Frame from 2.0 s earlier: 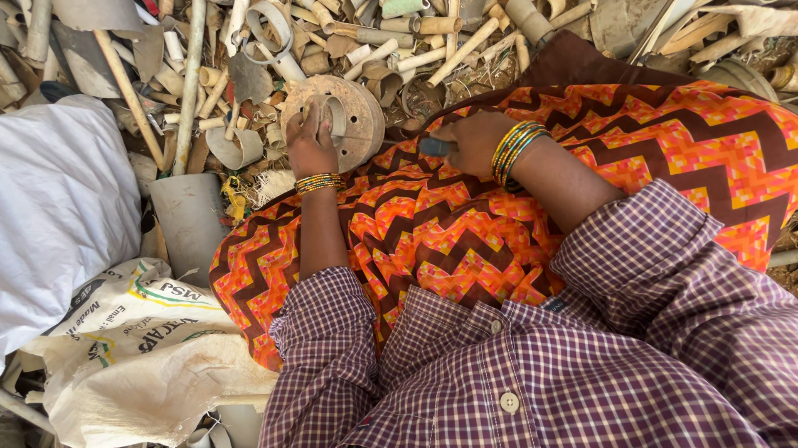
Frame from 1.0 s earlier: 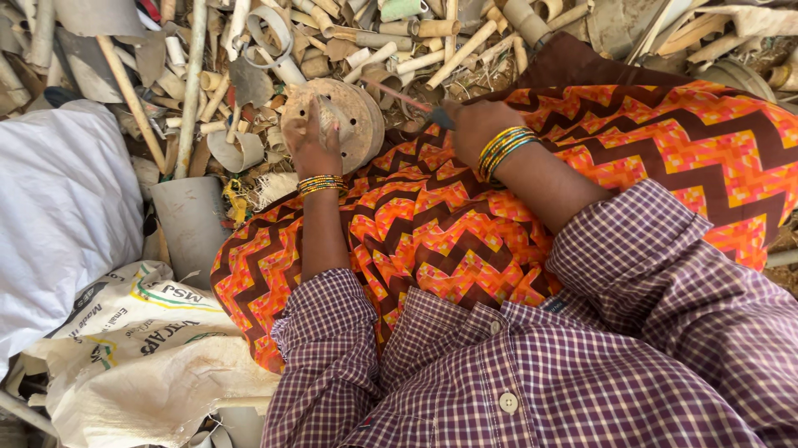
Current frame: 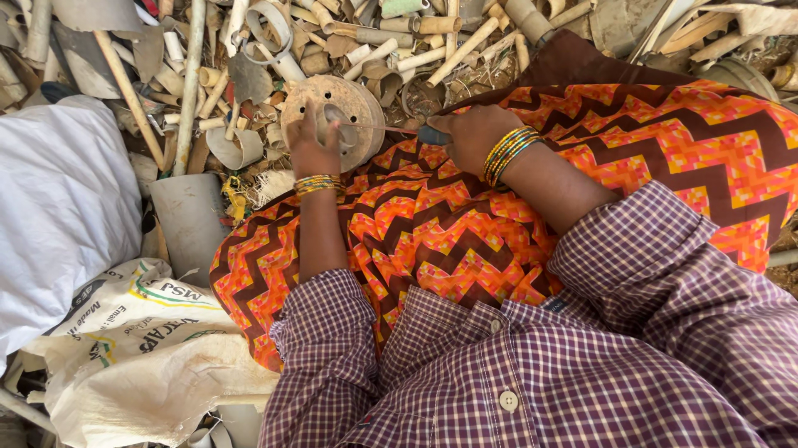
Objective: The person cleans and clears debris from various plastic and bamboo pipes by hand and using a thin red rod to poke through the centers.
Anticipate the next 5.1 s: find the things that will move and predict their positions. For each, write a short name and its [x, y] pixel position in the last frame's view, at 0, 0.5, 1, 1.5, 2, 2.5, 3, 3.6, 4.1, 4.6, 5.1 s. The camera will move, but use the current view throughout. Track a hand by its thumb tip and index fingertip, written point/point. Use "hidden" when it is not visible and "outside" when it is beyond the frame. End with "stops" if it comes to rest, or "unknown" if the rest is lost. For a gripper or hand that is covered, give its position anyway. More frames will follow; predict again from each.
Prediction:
right hand: [450, 148]/[433, 121] [446, 150]/[431, 124] [443, 154]/[430, 122] [440, 156]/[427, 129] [437, 151]/[421, 125] [437, 152]/[424, 118] [432, 151]/[427, 129] [438, 145]/[429, 121] stops

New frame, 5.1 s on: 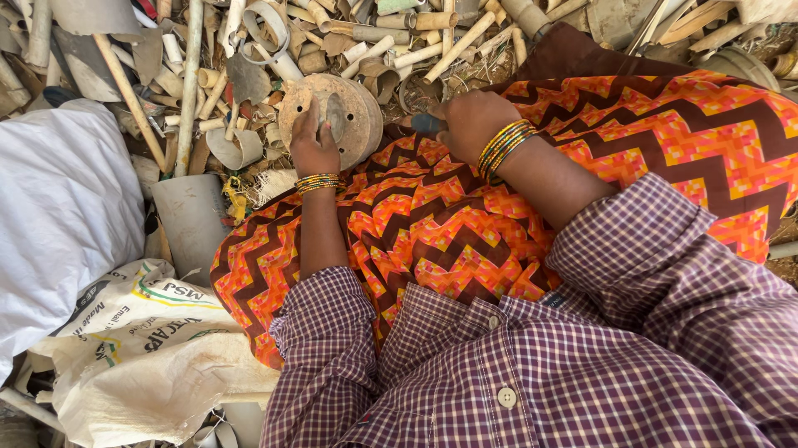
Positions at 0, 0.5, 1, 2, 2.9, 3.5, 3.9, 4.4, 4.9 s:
red blade with blue handle: [394, 122] [397, 121] [395, 122] [385, 101] [384, 123] [382, 50] [381, 47] [340, 120] [350, 119]
short grey plastic pipe ring: [330, 116] [331, 116] [331, 116] [329, 117] [330, 118] [295, 112] [314, 127] [307, 129] [320, 122]
left hand: [326, 124]/[314, 95] [324, 123]/[312, 95] [325, 123]/[313, 94] [319, 124]/[307, 95] [321, 124]/[309, 97] [284, 135]/[276, 122] [299, 137]/[272, 124] [312, 133]/[265, 107] [324, 124]/[297, 114]
right hand: [441, 143]/[432, 121] [441, 138]/[433, 113] [442, 142]/[434, 118] [438, 121]/[424, 94] [430, 138]/[415, 115] [460, 92]/[443, 67] [439, 94]/[435, 84] [402, 159]/[403, 131] [406, 168]/[408, 134]

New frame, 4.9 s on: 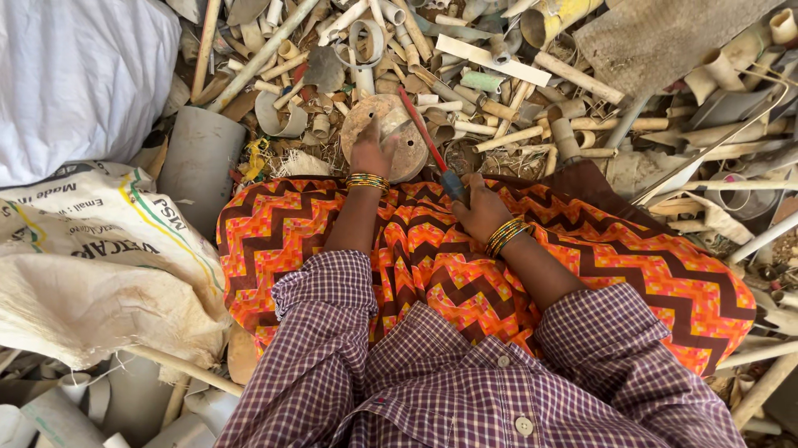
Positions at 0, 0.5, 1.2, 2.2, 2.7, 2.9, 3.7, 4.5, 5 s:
red blade with blue handle: [430, 143] [417, 146] [415, 139] [415, 147] [417, 145] [408, 141] [425, 129] [408, 143] [427, 147]
short grey plastic pipe ring: [389, 132] [391, 136] [397, 136] [398, 139] [400, 140] [400, 139] [404, 140] stops
left hand: [392, 135]/[374, 116] [395, 142]/[383, 123] [389, 147]/[387, 126] [405, 158]/[397, 147] [405, 162]/[399, 150] stops
right hand: [454, 204]/[467, 179] [444, 204]/[451, 165] [432, 195]/[445, 156] [428, 200]/[438, 158] [432, 196]/[442, 156] [430, 199]/[440, 159] [440, 191]/[444, 167] [424, 205]/[435, 164] [431, 204]/[445, 161]

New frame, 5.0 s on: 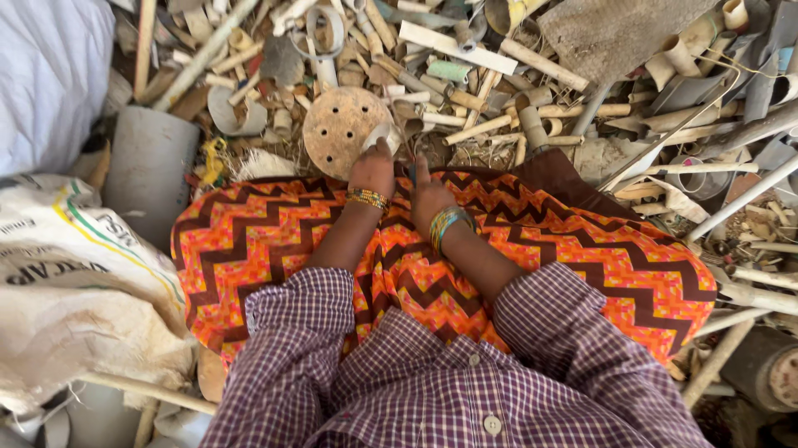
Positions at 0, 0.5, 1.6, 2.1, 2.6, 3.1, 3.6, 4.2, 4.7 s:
red blade with blue handle: [405, 143] [407, 147] [401, 151] [392, 154] [397, 152] [394, 144] [398, 156] stops
left hand: [385, 158]/[380, 145] [388, 176]/[380, 148] [382, 162]/[375, 142] stops

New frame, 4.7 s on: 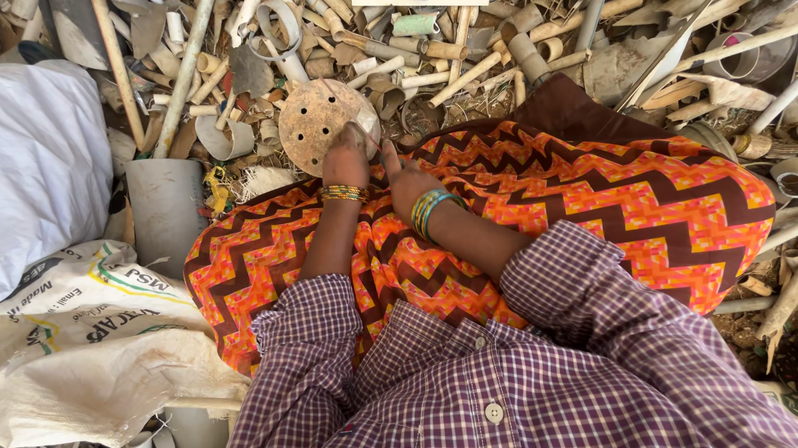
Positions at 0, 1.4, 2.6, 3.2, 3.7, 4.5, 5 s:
red blade with blue handle: [372, 139] [381, 139] [375, 148] [384, 135] stops

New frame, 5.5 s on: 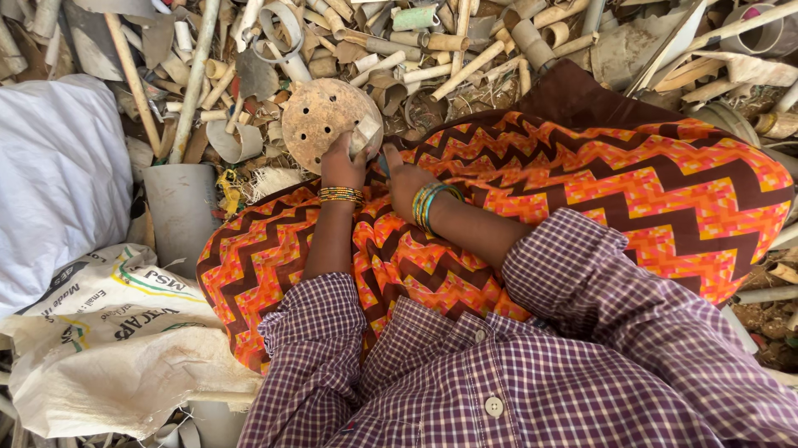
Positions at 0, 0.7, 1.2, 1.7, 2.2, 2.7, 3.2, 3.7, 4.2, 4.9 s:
red blade with blue handle: [373, 141] [383, 138] [377, 137] [379, 142] [369, 130] [372, 142] [370, 139] [366, 141] [351, 137] [365, 147]

